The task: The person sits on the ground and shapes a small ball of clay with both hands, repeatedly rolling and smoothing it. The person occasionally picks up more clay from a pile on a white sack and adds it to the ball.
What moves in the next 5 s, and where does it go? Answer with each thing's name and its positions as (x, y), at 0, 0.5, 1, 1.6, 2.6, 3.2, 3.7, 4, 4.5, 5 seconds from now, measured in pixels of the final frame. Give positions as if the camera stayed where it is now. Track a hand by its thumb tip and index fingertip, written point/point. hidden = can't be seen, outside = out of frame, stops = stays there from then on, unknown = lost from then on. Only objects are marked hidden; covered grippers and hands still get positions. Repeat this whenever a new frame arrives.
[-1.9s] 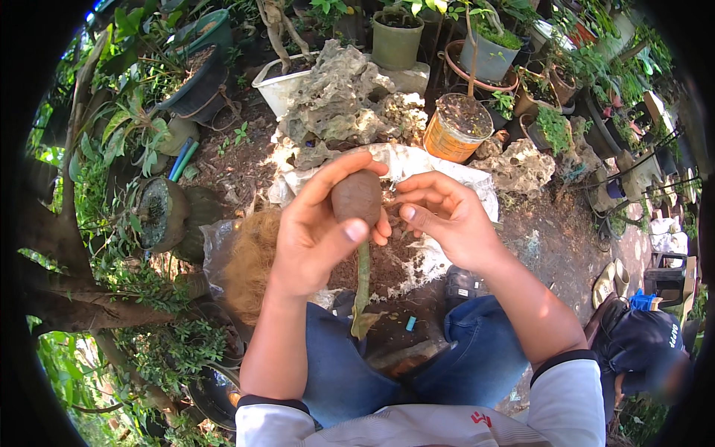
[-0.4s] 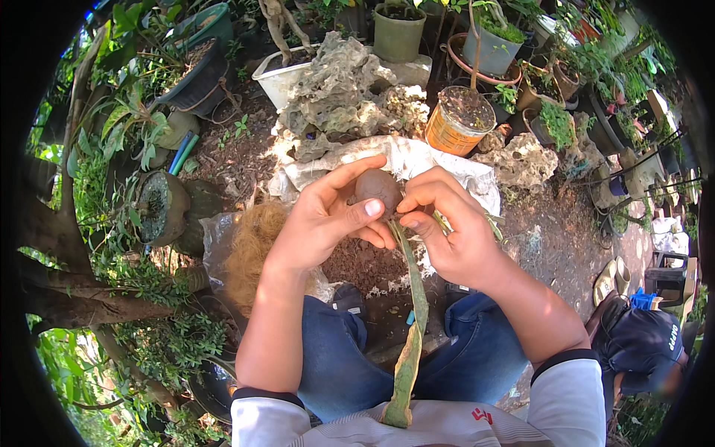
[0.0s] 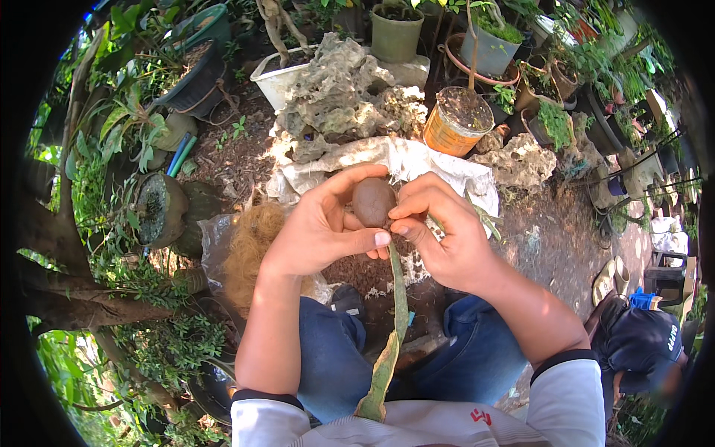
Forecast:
clay ball with green plant cutting: (373, 201) (372, 203) (373, 181) (376, 195) (375, 209) (376, 207) (373, 210) (369, 214) (366, 212) (362, 208)
left hand: (386, 236)/(382, 171) (381, 231)/(385, 172) (390, 211)/(367, 146) (405, 237)/(370, 169) (395, 226)/(392, 183) (397, 229)/(395, 181) (390, 233)/(393, 185) (382, 232)/(384, 189) (384, 233)/(381, 190) (380, 219)/(378, 188)
right hand: (398, 226)/(400, 216) (397, 226)/(402, 183) (407, 200)/(386, 204) (402, 222)/(400, 222) (402, 229)/(406, 217) (404, 216)/(392, 191) (400, 215)/(391, 210) (407, 218)/(393, 213) (403, 231)/(389, 211) (401, 236)/(388, 210)

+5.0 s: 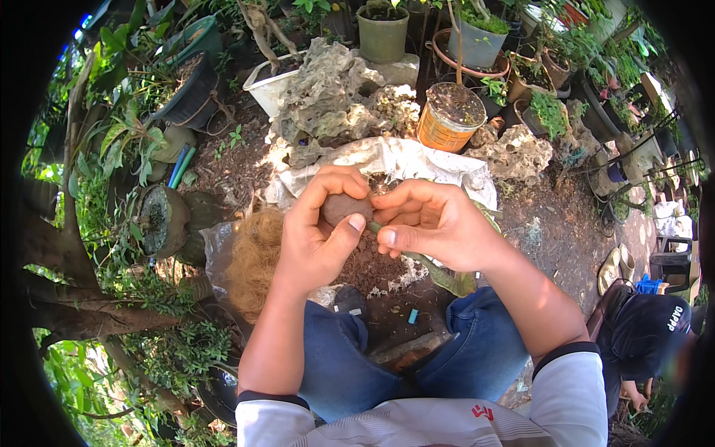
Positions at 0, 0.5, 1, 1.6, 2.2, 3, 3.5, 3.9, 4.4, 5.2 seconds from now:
clay ball with green plant cutting: (346, 210) (357, 208) (363, 214) (362, 216) (357, 195) (337, 187) (333, 190) (331, 204) (338, 217) (380, 234)
left hand: (364, 220)/(361, 190) (372, 230)/(370, 189) (377, 236)/(379, 189) (364, 218)/(378, 195) (369, 209)/(374, 172) (347, 195)/(346, 164) (348, 204)/(336, 165) (344, 222)/(333, 176) (355, 244)/(342, 186) (397, 264)/(387, 199)
right hand: (384, 235)/(373, 210) (387, 225)/(379, 206) (388, 224)/(385, 210) (388, 221)/(386, 209) (381, 204)/(380, 191) (359, 191)/(355, 183) (359, 190)/(343, 183) (354, 203)/(341, 197) (364, 224)/(353, 201) (405, 250)/(377, 210)

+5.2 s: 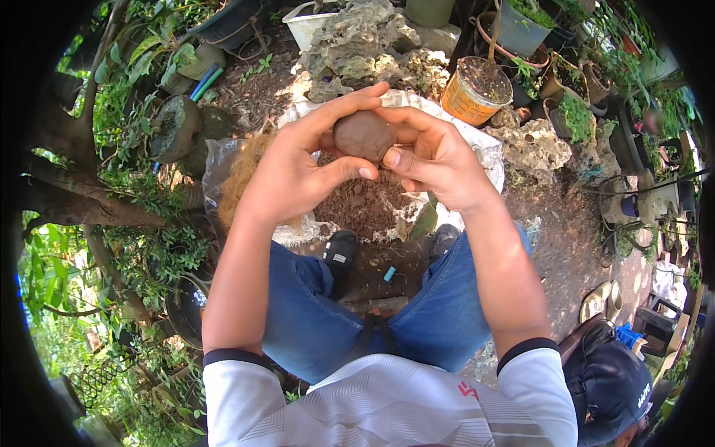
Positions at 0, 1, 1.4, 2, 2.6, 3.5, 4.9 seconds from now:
clay ball with green plant cutting: (363, 136) (324, 183) (317, 190) (318, 194) (314, 194) (328, 197) (325, 194)
left hand: (372, 170)/(377, 103) (331, 198)/(321, 160) (322, 201)/(320, 171) (323, 203)/(316, 177) (314, 212)/(314, 175) (332, 217)/(324, 177) (324, 207)/(321, 173)
right hand: (384, 156)/(368, 119) (338, 191)/(330, 170) (325, 195)/(323, 182) (326, 195)/(324, 185) (324, 197)/(316, 180) (327, 190)/(323, 186) (329, 195)/(329, 190)

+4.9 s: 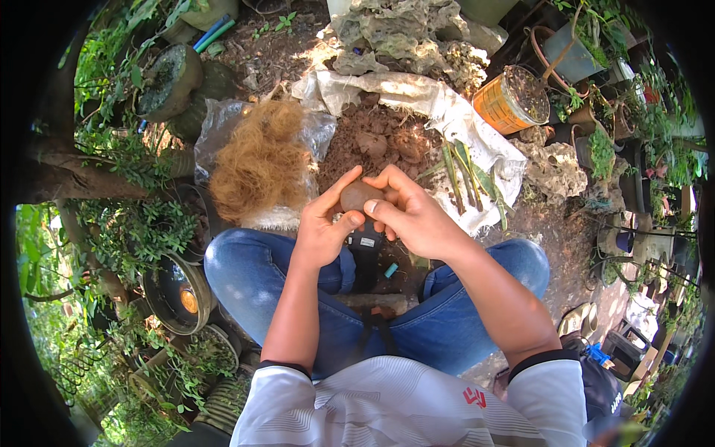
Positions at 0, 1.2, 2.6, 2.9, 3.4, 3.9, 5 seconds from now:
clay ball with green plant cutting: (361, 199) (307, 190) (330, 198) (320, 196) stops
left hand: (363, 218)/(354, 170) (284, 171)/(311, 169) (318, 173)/(337, 175) (305, 172)/(324, 172) (303, 171)/(322, 170) (306, 170)/(323, 172) (294, 168)/(319, 171)
right hand: (369, 204)/(365, 194) (384, 169)/(393, 135) (403, 183)/(413, 175) (401, 184)/(410, 178) (404, 183)/(409, 185) (413, 185)/(411, 179) (414, 150)/(405, 160)

